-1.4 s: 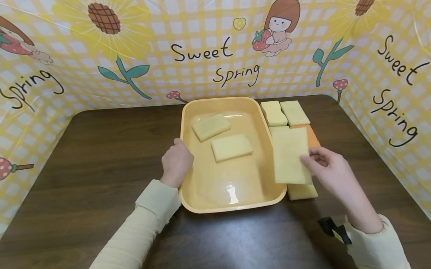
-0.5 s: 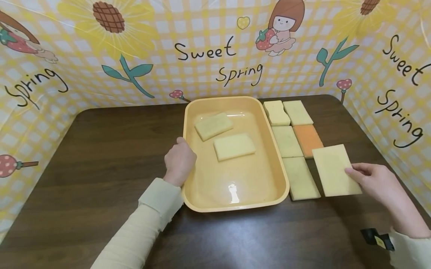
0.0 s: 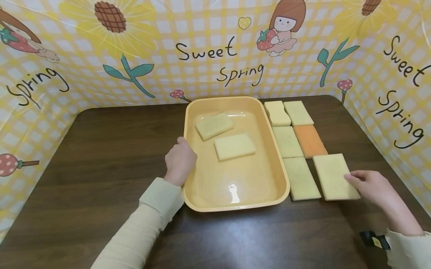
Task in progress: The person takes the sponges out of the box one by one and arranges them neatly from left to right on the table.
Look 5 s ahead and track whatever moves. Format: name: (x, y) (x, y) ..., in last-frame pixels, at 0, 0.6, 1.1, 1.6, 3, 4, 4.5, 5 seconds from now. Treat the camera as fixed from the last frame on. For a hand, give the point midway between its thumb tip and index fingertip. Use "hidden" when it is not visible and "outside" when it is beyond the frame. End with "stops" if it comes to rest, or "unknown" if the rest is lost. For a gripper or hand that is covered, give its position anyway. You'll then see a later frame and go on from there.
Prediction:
right hand: (339, 172) (335, 176) (331, 175) (331, 175) (330, 175) (305, 148) (270, 127) (238, 122)

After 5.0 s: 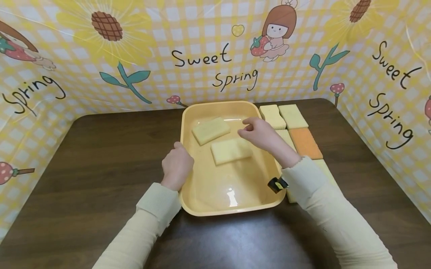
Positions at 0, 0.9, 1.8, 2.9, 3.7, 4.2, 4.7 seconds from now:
pale yellow sponge: (231, 151) (231, 151) (233, 150) (229, 152) (230, 149) (231, 150) (232, 141)
right hand: (233, 126) (231, 140) (234, 139) (231, 148) (235, 144) (238, 143) (241, 135)

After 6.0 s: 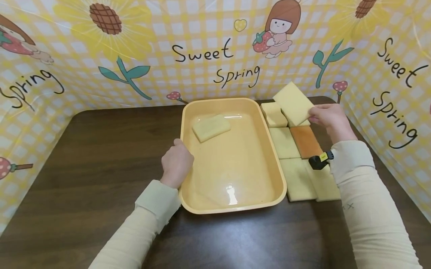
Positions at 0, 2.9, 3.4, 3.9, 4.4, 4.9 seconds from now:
pale yellow sponge: (294, 104) (321, 118) (320, 118) (318, 118) (315, 116) (314, 115)
right hand: (299, 110) (329, 129) unknown

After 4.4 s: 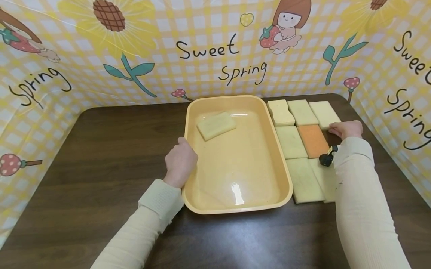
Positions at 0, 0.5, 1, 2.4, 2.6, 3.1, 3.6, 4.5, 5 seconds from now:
right hand: (326, 125) (321, 123) (327, 100) (230, 105) (229, 111) (227, 123) (225, 124) (226, 128) (229, 127)

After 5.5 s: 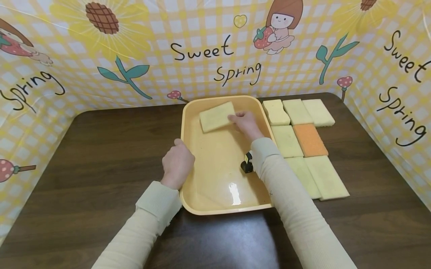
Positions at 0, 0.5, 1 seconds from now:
greenish-yellow sponge: (218, 117) (219, 112) (222, 105)
right hand: (224, 117) (226, 112) (227, 109)

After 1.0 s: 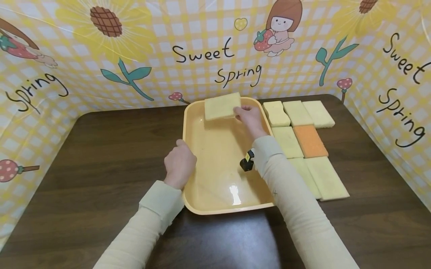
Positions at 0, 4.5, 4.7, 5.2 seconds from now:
greenish-yellow sponge: (223, 106) hidden (335, 143) (333, 142)

